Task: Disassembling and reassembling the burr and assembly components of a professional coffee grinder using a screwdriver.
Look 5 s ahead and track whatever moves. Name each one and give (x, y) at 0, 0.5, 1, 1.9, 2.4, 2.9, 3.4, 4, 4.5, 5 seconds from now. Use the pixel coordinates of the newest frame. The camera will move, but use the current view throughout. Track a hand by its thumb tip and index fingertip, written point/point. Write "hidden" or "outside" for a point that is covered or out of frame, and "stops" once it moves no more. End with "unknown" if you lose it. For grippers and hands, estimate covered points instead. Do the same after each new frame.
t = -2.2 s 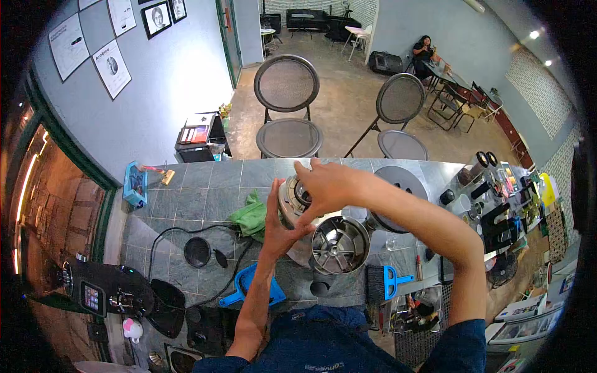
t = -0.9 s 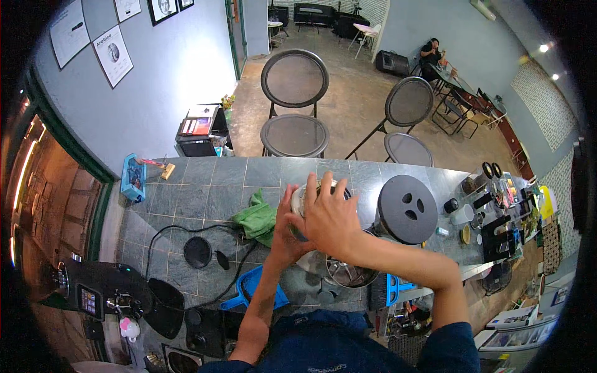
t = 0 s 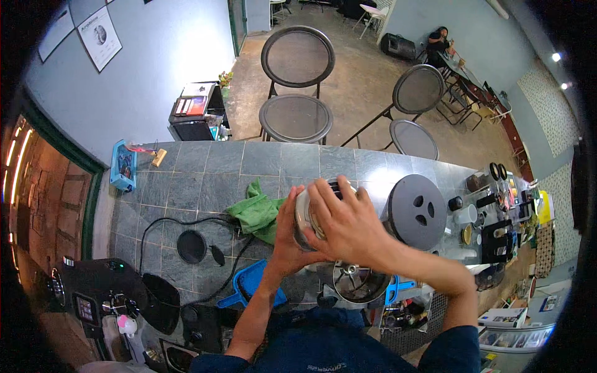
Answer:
round grinder burr adjustment collar: (321, 214) (324, 208) (324, 207) (325, 208) (324, 213) (327, 212) (325, 205) (330, 203) (326, 209) (322, 207)
left hand: (335, 258)/(293, 189) (333, 248)/(295, 188) (332, 251)/(292, 189) (331, 247)/(296, 188) (330, 252)/(292, 188) (334, 252)/(294, 186) (330, 246)/(292, 187) (332, 247)/(292, 186) stops
right hand: (312, 222)/(325, 179) (302, 221)/(323, 182) (309, 232)/(315, 189) (299, 221)/(325, 178) (307, 240)/(307, 196) (321, 236)/(307, 202) (300, 220)/(316, 186) (298, 222)/(319, 182) (311, 246)/(301, 205) (308, 227)/(315, 186)

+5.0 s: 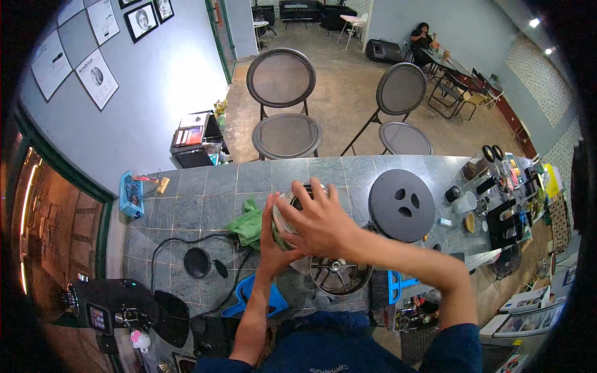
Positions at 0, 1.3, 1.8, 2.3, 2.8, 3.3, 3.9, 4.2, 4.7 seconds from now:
right hand: (290, 229)/(291, 191) (281, 222)/(291, 191) (283, 227)/(283, 198) (279, 232)/(281, 194) (280, 217)/(291, 190) (281, 223)/(284, 195) (290, 237)/(275, 210) (275, 221)/(291, 187) (282, 228)/(287, 195)

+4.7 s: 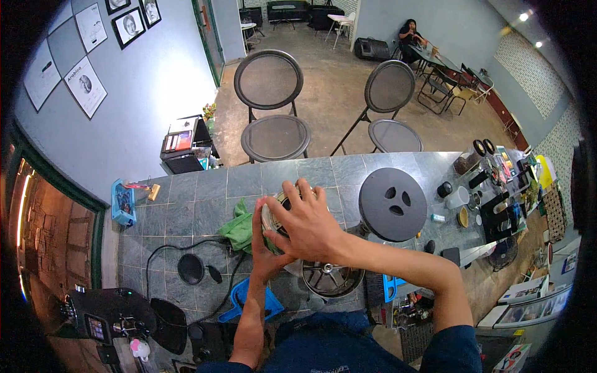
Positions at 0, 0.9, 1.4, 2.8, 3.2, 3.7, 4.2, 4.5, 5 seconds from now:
left hand: (306, 249)/(260, 201) (307, 249)/(262, 199) (306, 253)/(261, 198) (306, 248)/(266, 201) (307, 251)/(263, 200) (284, 224)/(268, 187) (259, 192)/(279, 193) (261, 213)/(269, 213) (284, 240)/(283, 242)
right hand: (272, 233)/(275, 199) (269, 224)/(284, 190) (287, 245)/(268, 212) (271, 230)/(289, 186) (291, 240)/(271, 201) (301, 246)/(324, 191) (307, 245)/(331, 195) (322, 234)/(334, 195) (333, 206)/(329, 201)

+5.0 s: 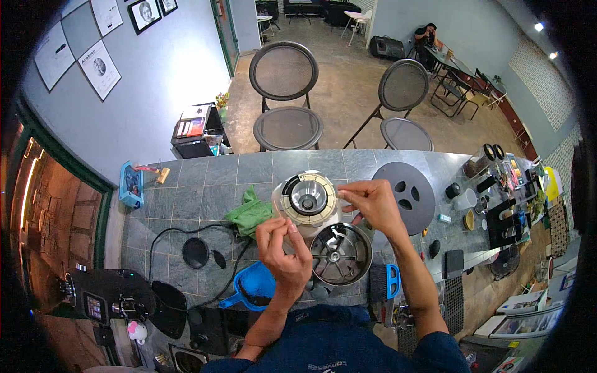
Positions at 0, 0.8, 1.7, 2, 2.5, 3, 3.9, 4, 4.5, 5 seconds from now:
left hand: (292, 225)/(291, 226) (321, 236)/(318, 230) (261, 180)/(280, 178) (267, 208)/(278, 199) (287, 227)/(290, 219) (277, 169)/(293, 171) (274, 194)/(275, 184) (275, 196)/(274, 186) (277, 198)/(274, 187) (291, 219)/(273, 201)
right hand: (342, 194)/(338, 189) (325, 175)/(324, 174) (318, 230)/(338, 164) (333, 217)/(342, 165) (339, 196)/(335, 177) (328, 219)/(338, 172) (337, 201)/(333, 183) (338, 200)/(334, 186) (337, 195)/(333, 183) (335, 189)/(330, 180)

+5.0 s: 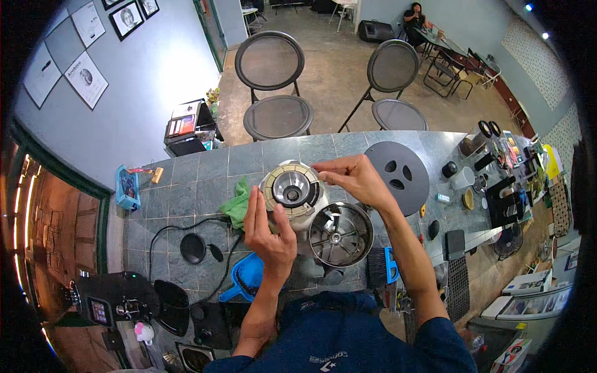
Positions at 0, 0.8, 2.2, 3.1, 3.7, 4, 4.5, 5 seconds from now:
left hand: (277, 207)/(258, 191) (294, 218)/(256, 190) (270, 211)/(245, 178) (292, 236)/(264, 222) (393, 245)/(389, 231) (392, 233)/(386, 212) (393, 232)/(385, 216) (392, 228)/(382, 211)
right hand: (321, 174)/(315, 165) (324, 177)/(309, 169) (328, 178)/(313, 167) (425, 235)/(420, 247) (409, 232)/(409, 227) (387, 220)/(388, 220) (384, 221)/(385, 218) (387, 216)/(391, 214)

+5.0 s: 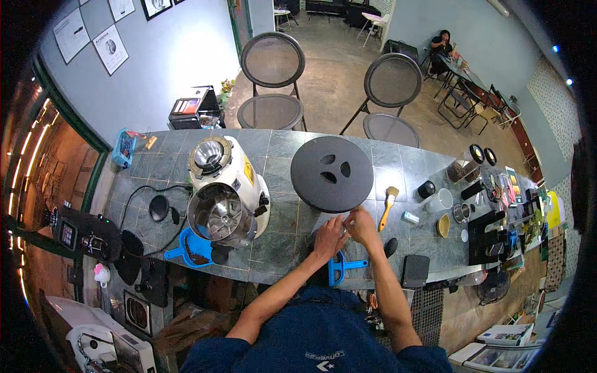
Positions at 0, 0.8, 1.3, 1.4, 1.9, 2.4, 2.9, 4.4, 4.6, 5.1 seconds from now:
small metal screw: hidden hidden hidden hidden hidden (200, 188) (213, 174) stops
red and clear handled screwdriver: (372, 259) (372, 259) (372, 259) (372, 259) (372, 259) (372, 259) hidden (410, 247) (334, 213) (218, 148)
left hand: (347, 235)/(339, 215) (273, 286)/(270, 273) (235, 290)/(239, 286) (229, 287)/(232, 287) (207, 254)/(201, 237) (198, 210)/(197, 198) (211, 174)/(213, 168) (217, 186)/(210, 170) (218, 185)/(209, 165) (218, 181)/(211, 164)
right hand: (345, 222)/(350, 221) (281, 275)/(283, 279) (249, 281)/(245, 291) (244, 277)/(241, 294) (187, 217)/(189, 216) (197, 185)/(193, 179) (287, 214)/(298, 195) (398, 267)/(412, 256) (339, 224)/(366, 203) (205, 144)/(209, 113)

